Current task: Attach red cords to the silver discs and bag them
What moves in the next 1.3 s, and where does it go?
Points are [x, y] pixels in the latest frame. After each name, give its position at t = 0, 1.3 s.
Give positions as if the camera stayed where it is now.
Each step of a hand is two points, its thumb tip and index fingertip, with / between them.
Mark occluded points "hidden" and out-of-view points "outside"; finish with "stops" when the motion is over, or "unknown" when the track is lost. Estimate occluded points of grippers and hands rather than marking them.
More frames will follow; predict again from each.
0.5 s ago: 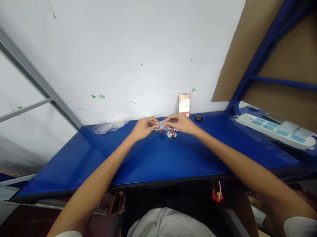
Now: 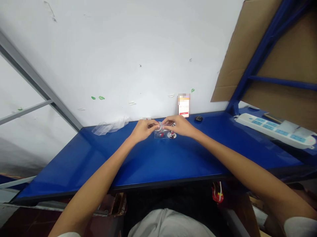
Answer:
left hand: [160, 126]/[160, 128] [155, 124]/[155, 125]
right hand: [162, 128]/[162, 126] [178, 103]/[189, 95]

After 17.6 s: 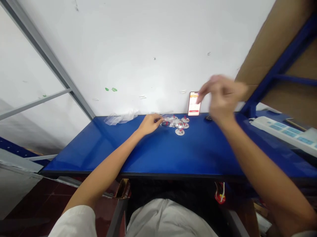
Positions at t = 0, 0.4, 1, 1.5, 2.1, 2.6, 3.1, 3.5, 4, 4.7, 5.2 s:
clear plastic bag with a disc inside: [166, 120] [165, 121] [166, 122] [162, 119] [129, 107] [148, 116] [147, 111] [149, 115] [152, 115] stops
left hand: [164, 120]/[164, 123] [164, 119]/[163, 121] [165, 120]/[166, 115] [157, 114]/[158, 116] [124, 102]/[126, 105] [145, 111]/[147, 114] [141, 109]/[140, 107] [143, 115]/[143, 115] [150, 115]/[150, 114] [163, 123]/[165, 122] [133, 110]/[130, 109]

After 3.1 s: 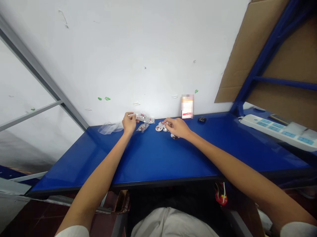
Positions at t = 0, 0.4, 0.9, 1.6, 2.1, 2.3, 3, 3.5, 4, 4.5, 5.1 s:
small clear plastic bag: hidden hidden hidden hidden hidden hidden [134, 113] [162, 121] [161, 125] stops
left hand: [135, 115]/[134, 114] [138, 122]/[138, 121] [145, 121]/[144, 120] [158, 128]/[160, 127] [128, 118]/[125, 117] [131, 121]/[126, 122] [132, 110]/[129, 110] [161, 122]/[160, 122] [157, 128]/[166, 126] [154, 131]/[163, 126] [156, 129]/[156, 130]
right hand: [166, 125]/[163, 125] [165, 125]/[163, 125] [169, 123]/[166, 124] [169, 127]/[165, 125] [168, 127]/[166, 126] [168, 126]/[166, 126] [164, 125]/[162, 118] [163, 129]/[164, 112] [163, 131]/[161, 116] [165, 129]/[164, 122] [165, 129]/[164, 123]

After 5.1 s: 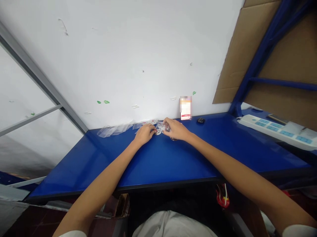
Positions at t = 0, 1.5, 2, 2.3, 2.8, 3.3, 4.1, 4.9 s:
small clear plastic bag: [160, 127] [162, 122] [169, 119] [167, 120] [166, 125] [164, 133] [168, 138] [160, 129]
silver disc with red cord: [158, 132] hidden hidden [162, 133] [152, 123] [161, 129] [167, 138] [161, 132]
left hand: [155, 131]/[156, 133] [155, 123]/[155, 122] [165, 134]/[169, 131] [166, 135]/[167, 134] [152, 121]/[151, 121] [161, 127]/[157, 126] [165, 132]/[167, 134] [158, 127]/[158, 127]
right hand: [165, 131]/[164, 126] [161, 129]/[163, 124] [167, 122]/[165, 120] [167, 123]/[164, 122] [167, 122]/[162, 126] [162, 139]/[157, 137] [162, 136]/[163, 137] [160, 126]/[160, 126]

